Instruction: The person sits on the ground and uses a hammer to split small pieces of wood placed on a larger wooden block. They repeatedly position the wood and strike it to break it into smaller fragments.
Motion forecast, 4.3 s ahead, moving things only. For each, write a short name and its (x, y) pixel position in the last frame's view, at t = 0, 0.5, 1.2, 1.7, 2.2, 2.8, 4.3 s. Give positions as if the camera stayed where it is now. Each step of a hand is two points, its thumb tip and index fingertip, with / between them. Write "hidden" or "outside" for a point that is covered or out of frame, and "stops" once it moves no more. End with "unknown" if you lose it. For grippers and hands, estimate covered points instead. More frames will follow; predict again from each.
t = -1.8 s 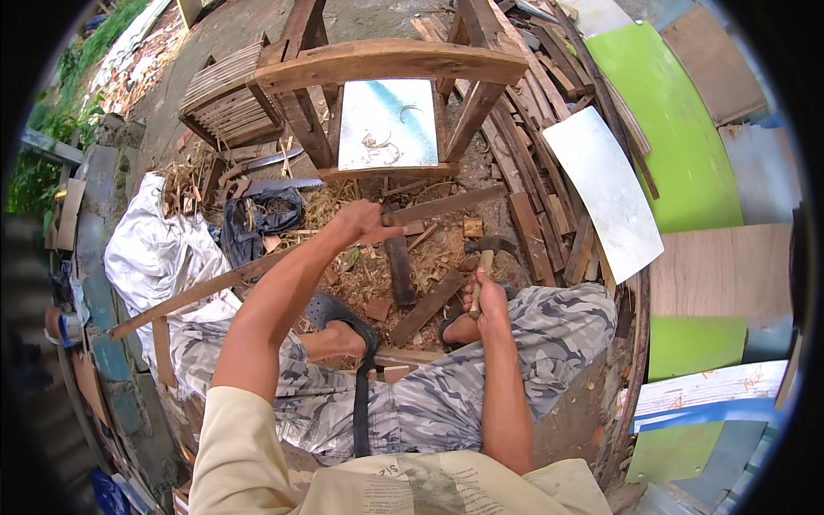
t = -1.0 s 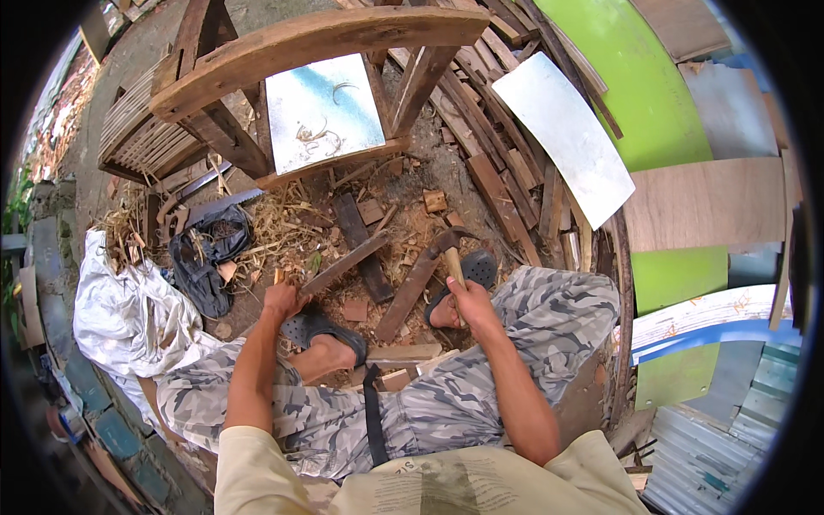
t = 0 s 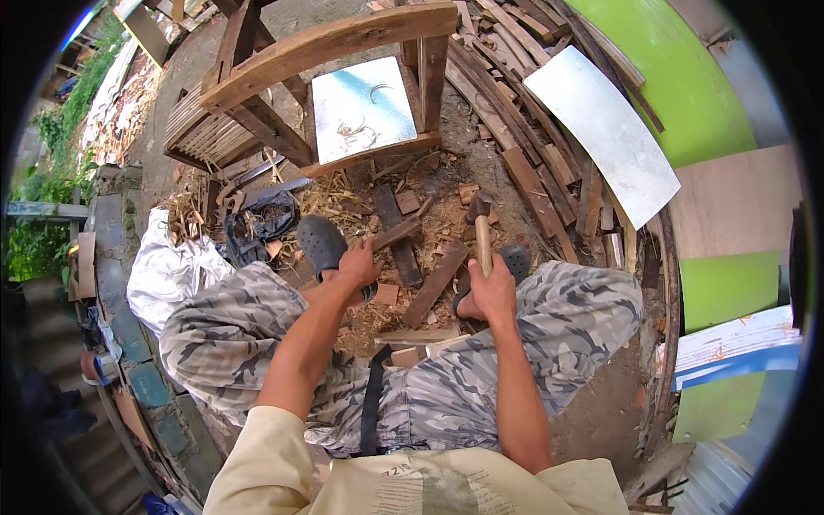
claw hammer with wooden handle: (483, 232) (475, 269) (474, 250) (449, 255) (446, 242) (483, 217) (492, 244)
long wooden strip: (355, 255) (378, 249) (368, 259) (368, 258) (367, 257) (352, 266) (359, 289)
left hand: (383, 263)/(370, 237) (406, 268)/(389, 228) (399, 280)/(386, 238) unknown
right hand: (473, 260)/(485, 263) (468, 291)/(478, 296) (448, 259)/(441, 270) (428, 263)/(426, 278) (433, 256)/(437, 268) (480, 243)/(487, 268) (492, 263)/(506, 281)

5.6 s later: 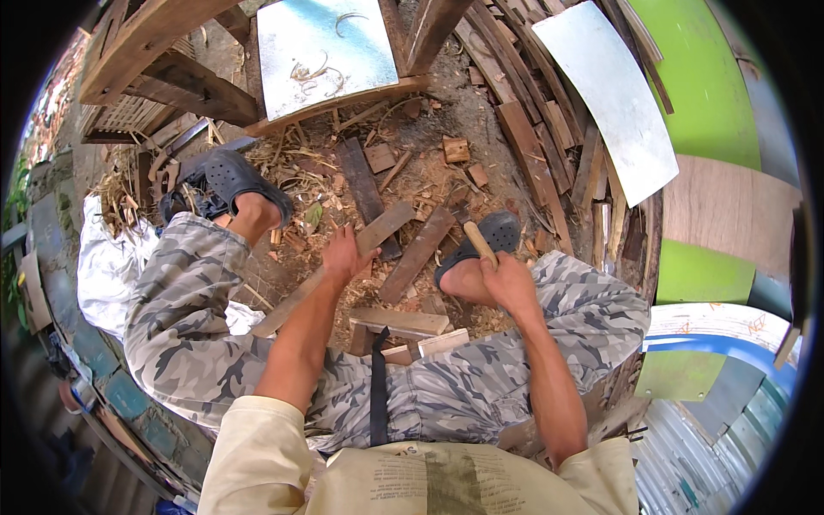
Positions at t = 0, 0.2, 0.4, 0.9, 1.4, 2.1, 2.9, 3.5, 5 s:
claw hammer with wooden handle: (472, 233) (468, 227) (457, 217) (433, 212) (425, 208) (438, 191) (437, 198) (437, 193) (450, 196)
left hand: (378, 252)/(348, 225) (388, 251)/(349, 223) (396, 257)/(354, 225) (394, 268)/(354, 226) (393, 269)/(355, 227) unknown
right hand: (482, 259)/(498, 266) (477, 254)/(490, 255) (467, 242)/(479, 235) (441, 230)/(451, 219) (431, 232)/(445, 219) (442, 202)/(446, 206) (445, 216)/(446, 206) (450, 201)/(452, 190) (443, 215)/(444, 217)

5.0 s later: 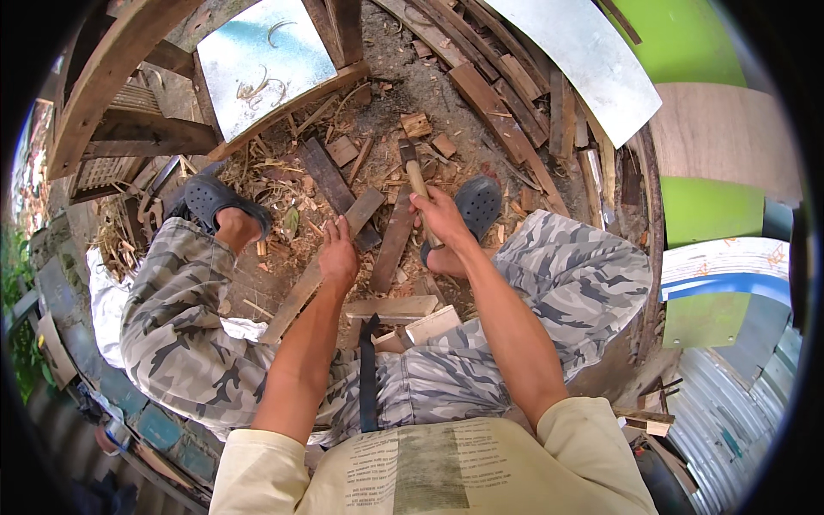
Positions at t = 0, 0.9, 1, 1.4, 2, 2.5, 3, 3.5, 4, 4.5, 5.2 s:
claw hammer with wooden handle: (415, 174) (414, 162) (405, 186) (438, 197) (418, 242) (423, 238) (420, 224) (436, 211) (385, 213) (380, 186) (388, 182)
long wooden strip: (319, 264) (320, 266) (320, 263) (323, 254) (324, 255) (323, 238) (316, 246) (322, 246) (314, 250) (323, 252) (327, 252)
left hand: (351, 248)/(338, 217) (340, 244)/(340, 222) (341, 244)/(341, 220) (343, 251)/(342, 215) (340, 256)/(326, 232) (335, 237)/(327, 219) (335, 245)/(321, 222) (346, 236)/(336, 218) (328, 229)/(312, 228) (342, 233)/(325, 229) (346, 234)/(329, 231)
right hand: (410, 194)/(414, 196) (412, 178)/(416, 185) (408, 193)/(412, 200) (433, 209)/(442, 218) (418, 261)/(430, 247) (428, 253)/(437, 244) (427, 239)/(435, 231) (439, 221)/(446, 216) (392, 212)/(396, 217) (390, 174)/(401, 185) (396, 168)/(413, 178)

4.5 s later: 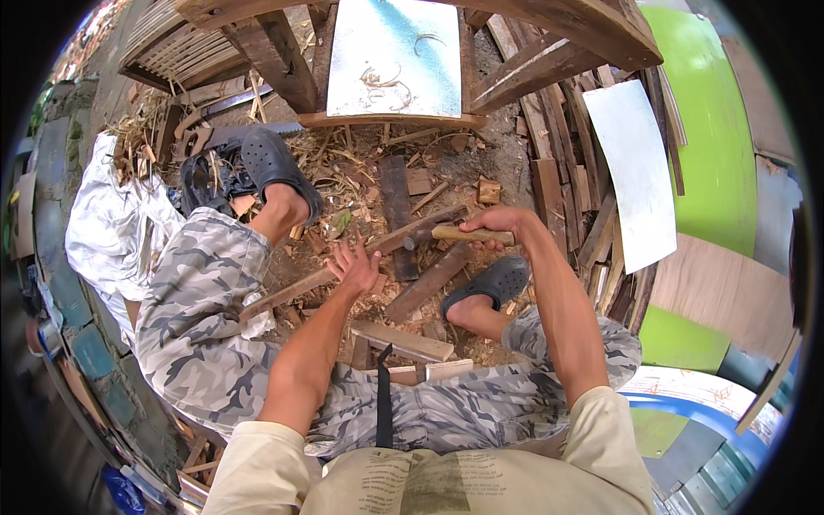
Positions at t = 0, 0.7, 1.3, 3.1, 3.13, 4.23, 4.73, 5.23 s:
claw hammer with wooden handle: (447, 233) (456, 233) (455, 236) (453, 233) (452, 233) (432, 251) (424, 266) (499, 228)
right hand: (462, 228)/(465, 241) (470, 226)/(479, 240) (468, 248)/(467, 247) (469, 236)/(486, 227) (467, 236)/(485, 227) (439, 266)/(450, 255) (430, 281)/(440, 274) (501, 245)/(510, 241)

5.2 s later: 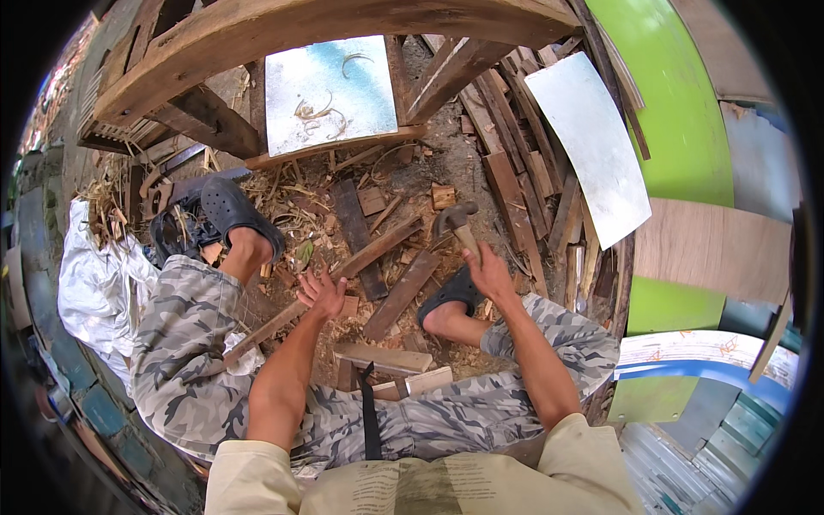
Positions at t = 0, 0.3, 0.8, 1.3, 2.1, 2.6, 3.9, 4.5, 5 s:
claw hammer with wooden handle: (463, 234) (411, 277) (534, 247) (494, 276) (491, 287) (494, 286) (463, 226) (442, 217) (412, 204)
long wooden strip: (322, 287) (321, 285) (320, 282) (332, 291) (356, 275) (339, 276) (334, 287) stops
right hand: (467, 252)/(477, 245) (428, 281)/(434, 266) (543, 263)/(552, 256) (503, 291)/(515, 285) (498, 306)/(507, 297) (503, 307)/(513, 290) (465, 252)/(467, 247) (437, 240)/(448, 222) (410, 239)/(426, 211)

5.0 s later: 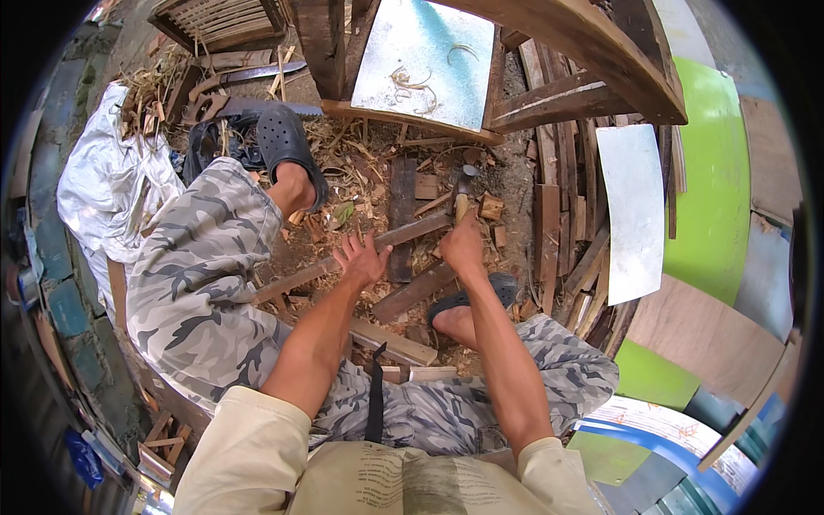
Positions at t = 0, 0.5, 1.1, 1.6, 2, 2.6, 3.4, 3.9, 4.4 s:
claw hammer with wooden handle: (462, 202) (462, 225) (453, 239) (458, 237) (481, 218) (456, 213) (452, 223) (450, 196) (458, 203)
long wooden strip: (354, 255) (353, 258) (346, 262) (348, 252) (348, 252) (348, 256) (353, 249) (401, 211) (411, 210)
left hand: (391, 248)/(369, 230) (391, 249)/(372, 233) (385, 252)/(365, 239) (385, 246)/(367, 233) (385, 247)/(367, 233) (386, 250)/(368, 234) (385, 249)/(365, 234) (450, 221)/(439, 186) (460, 218)/(448, 208)
right hand: (451, 233)/(472, 212) (450, 250)/(466, 240) (435, 262)/(455, 251) (436, 257)/(448, 252) (486, 236)/(494, 232) (475, 218)/(481, 207) (468, 218)/(478, 213) (466, 161)/(465, 167) (529, 161)/(489, 156)

